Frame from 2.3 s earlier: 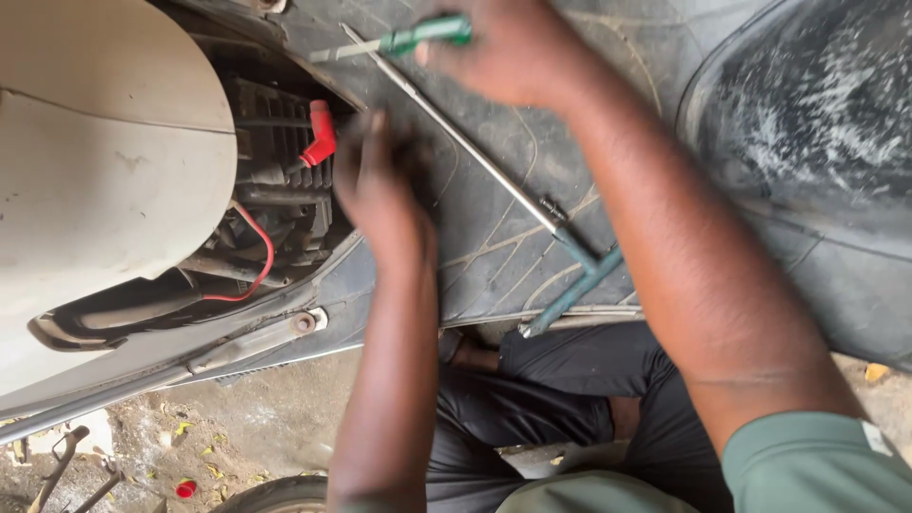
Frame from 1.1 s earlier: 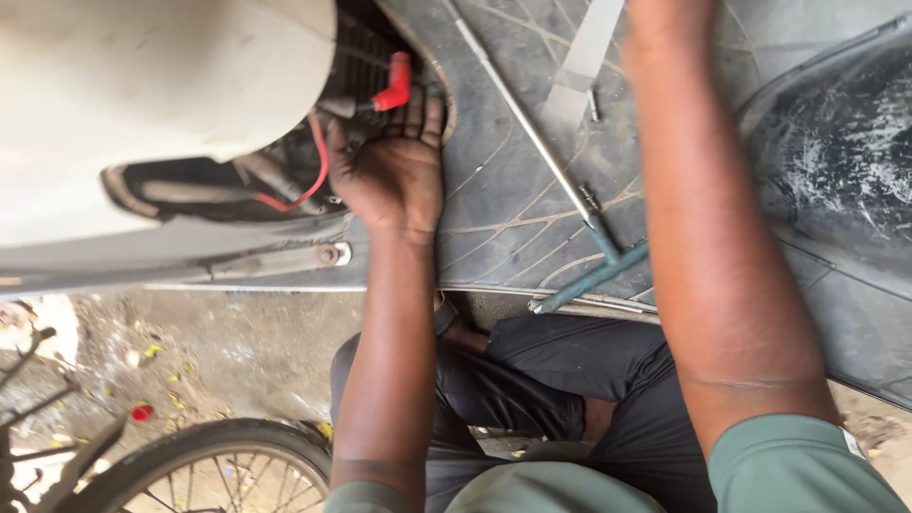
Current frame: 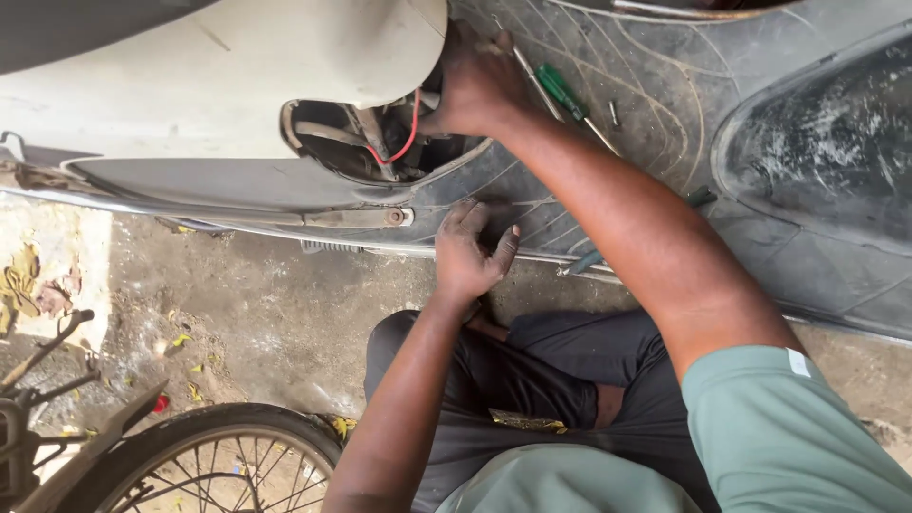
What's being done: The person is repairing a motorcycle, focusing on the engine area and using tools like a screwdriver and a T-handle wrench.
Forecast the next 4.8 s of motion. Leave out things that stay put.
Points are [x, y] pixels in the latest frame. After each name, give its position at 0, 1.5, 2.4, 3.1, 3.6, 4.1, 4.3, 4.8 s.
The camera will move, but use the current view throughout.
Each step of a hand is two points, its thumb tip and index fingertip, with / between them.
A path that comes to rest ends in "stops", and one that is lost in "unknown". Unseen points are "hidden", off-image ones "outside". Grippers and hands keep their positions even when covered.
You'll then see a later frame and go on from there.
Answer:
metal engine valve cover: [435, 131] [434, 119] [415, 123] [434, 124] [518, 179] [598, 352] [552, 390] [486, 477]
red spark plug cap: hidden [467, 68] [464, 92] stops
left hand: [512, 229]/[502, 207] [465, 206]/[436, 166] [460, 208]/[436, 178] [463, 210]/[458, 189] [469, 211]/[467, 206] [472, 246]/[470, 233] [464, 369]/[463, 320] [422, 470]/[456, 423]
right hand: [422, 125]/[432, 34] [452, 111]/[463, 104] [395, 160]/[422, 99] [427, 153]/[464, 51] [515, 204]/[546, 126] [676, 341]/[588, 282] [617, 357]/[546, 334] [530, 410]/[525, 397]

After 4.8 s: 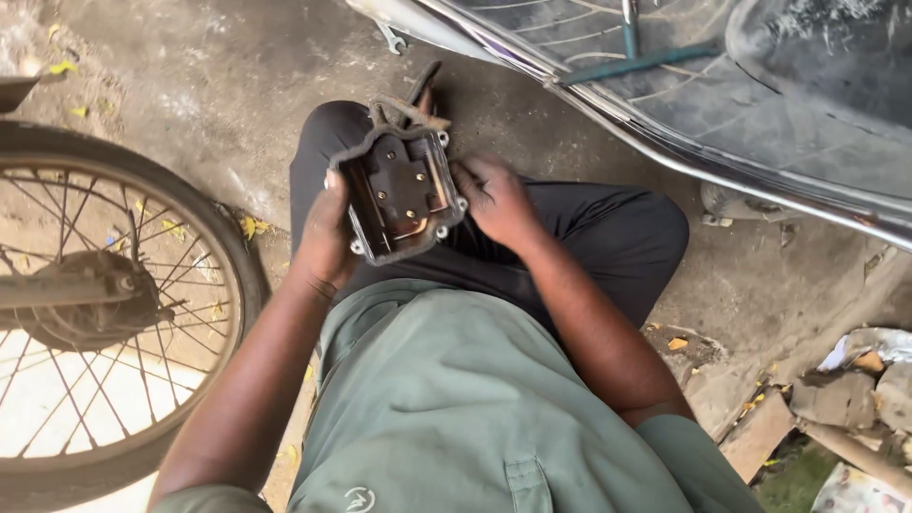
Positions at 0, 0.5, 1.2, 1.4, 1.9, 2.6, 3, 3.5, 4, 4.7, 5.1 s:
green-handled screwdriver: outside outside outside outside [381, 115] [355, 128] [364, 129] [350, 99] [362, 111] [339, 161] [339, 159]
metal engine valve cover: [398, 192] [324, 168] [346, 195] [346, 183] [346, 186] [350, 187] [353, 192] [356, 184] stops
left hand: [329, 174]/[375, 163] [269, 143]/[298, 145] [290, 171]/[307, 177] [291, 158]/[299, 169] [294, 166]/[315, 170] [307, 166]/[323, 171] [304, 174]/[325, 183] [307, 159]/[326, 165] [305, 166]/[323, 168] [305, 167]/[329, 175] [302, 165]/[329, 177]
right hand: [455, 172]/[452, 165] outside outside outside [384, 119]/[405, 49] [398, 64]/[398, 111] [410, 60]/[404, 96] [382, 49]/[399, 102] [390, 39]/[401, 86] [356, 121]/[382, 158] [360, 114]/[379, 153]

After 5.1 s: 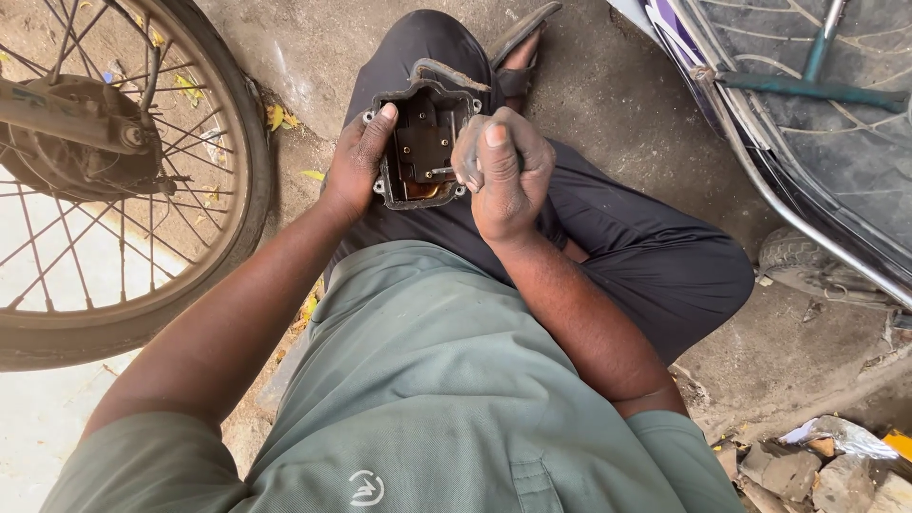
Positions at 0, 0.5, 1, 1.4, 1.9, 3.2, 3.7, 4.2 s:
green-handled screwdriver: [452, 170] [462, 160] [445, 169] [444, 158] [447, 177] [395, 152] [413, 148] [407, 140]
metal engine valve cover: [426, 148] [422, 145] [428, 152] [429, 154] [423, 162] [410, 164] [414, 161] [412, 155]
right hand: [495, 127]/[486, 167] [517, 118]/[488, 129] [482, 139]/[472, 161] [485, 149]/[479, 178] [478, 125]/[476, 153] [385, 94]/[390, 134] [365, 135]/[374, 154] [384, 109]/[437, 105]

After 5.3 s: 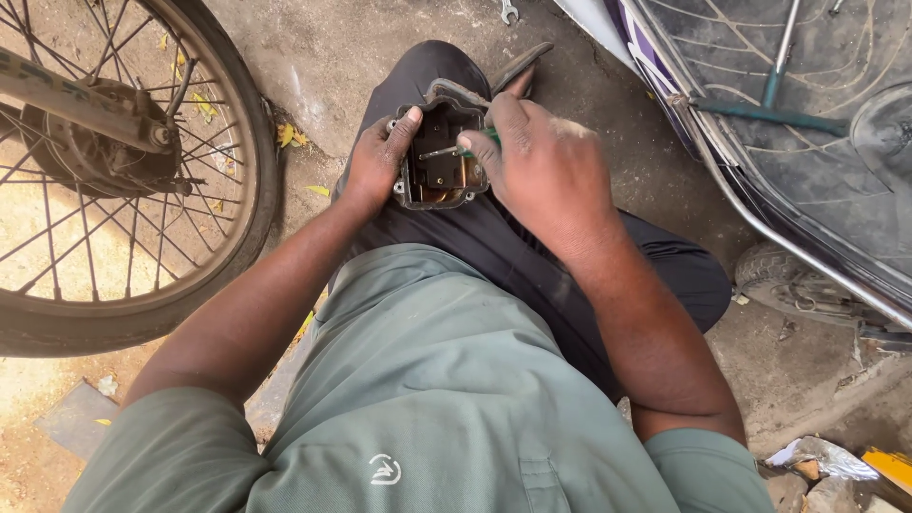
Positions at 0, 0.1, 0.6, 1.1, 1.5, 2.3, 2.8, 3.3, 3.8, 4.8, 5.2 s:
green-handled screwdriver: [465, 147] [458, 150] [465, 145] [463, 148] [475, 147] [491, 153] [493, 128] [500, 121] [492, 94] [495, 86] [504, 85]
metal engine valve cover: [440, 154] [439, 154] [439, 155] [440, 156] [444, 159] [447, 162] stops
left hand: [413, 112]/[420, 131] [414, 111]/[420, 132] [413, 111]/[422, 131] [415, 111]/[423, 135] [416, 111]/[425, 136] [417, 116]/[424, 141] [418, 118]/[427, 140] [421, 118]/[428, 144] [424, 119]/[431, 140] [431, 125]/[432, 142] [427, 129]/[429, 147]
right hand: [459, 151]/[489, 118] [468, 165]/[461, 144] [466, 144]/[495, 123] [457, 168]/[472, 117] [479, 146]/[512, 119] [490, 150]/[520, 122] [491, 123]/[522, 113] [501, 112]/[533, 101] [466, 77]/[502, 47] [522, 5]/[507, 57] [552, 10]/[532, 32]

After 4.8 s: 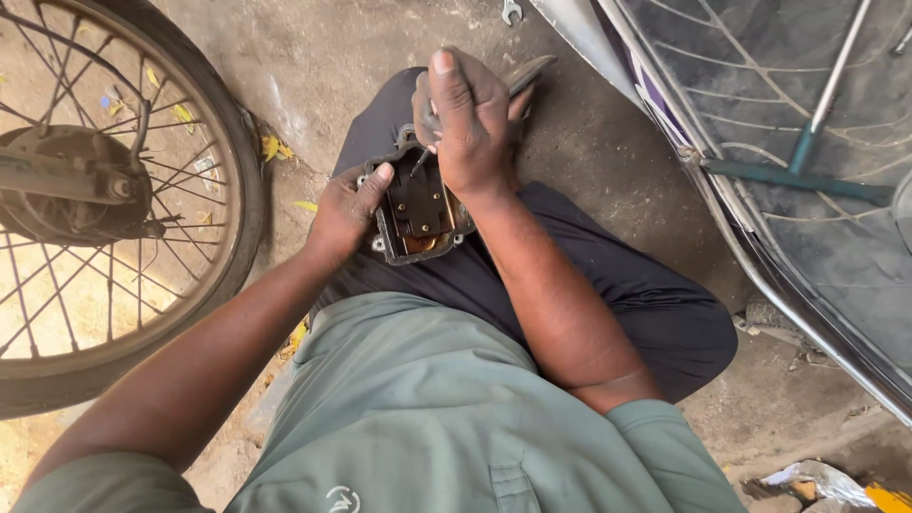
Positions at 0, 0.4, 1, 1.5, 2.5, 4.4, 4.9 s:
green-handled screwdriver: [430, 150] [428, 167] [427, 122] [415, 194] [382, 281] hidden [686, 306]
teal T-handle wrench: [838, 71] [838, 71] [838, 71] [838, 71] [838, 71] [838, 71] [823, 4]
metal engine valve cover: [419, 204] [414, 203] [427, 209] [426, 208] [388, 167] stops
left hand: [387, 163]/[396, 172] [382, 169]/[393, 178] [404, 174]/[409, 182] [397, 182]/[401, 178] [342, 142]/[357, 134] [345, 138]/[360, 133] [346, 138]/[360, 143]
right hand: [447, 62]/[443, 111] [483, 63]/[469, 80] [483, 86]/[478, 130] [476, 124]/[466, 146] [443, 239]/[459, 234] unknown

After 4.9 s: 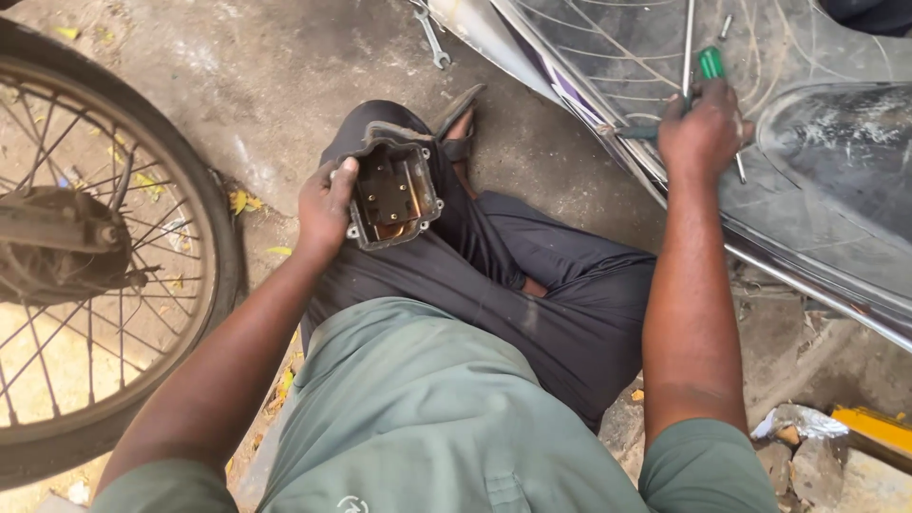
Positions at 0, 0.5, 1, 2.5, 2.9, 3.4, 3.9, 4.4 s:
teal T-handle wrench: [688, 46] [829, 151] [577, 279] [589, 168] [545, 188] [565, 239] [630, 249] [743, 327]
metal engine valve cover: [389, 191] [396, 187] [398, 192] [401, 190] [402, 202] [406, 203] [398, 196] [394, 189]
left hand: [351, 160]/[355, 172] [363, 158]/[360, 168] [373, 159]/[363, 156] [375, 158]/[364, 171] [377, 162]/[365, 174] [375, 161]/[357, 159] [367, 154]/[363, 161] [361, 149]/[359, 158]
right hand: [675, 100]/[697, 90] [882, 281]/[803, 191] [664, 329]/[640, 297] [610, 236]/[655, 134] [613, 293]/[645, 255] [678, 294]/[615, 253] [730, 162]/[666, 162] [774, 131]/[669, 64]

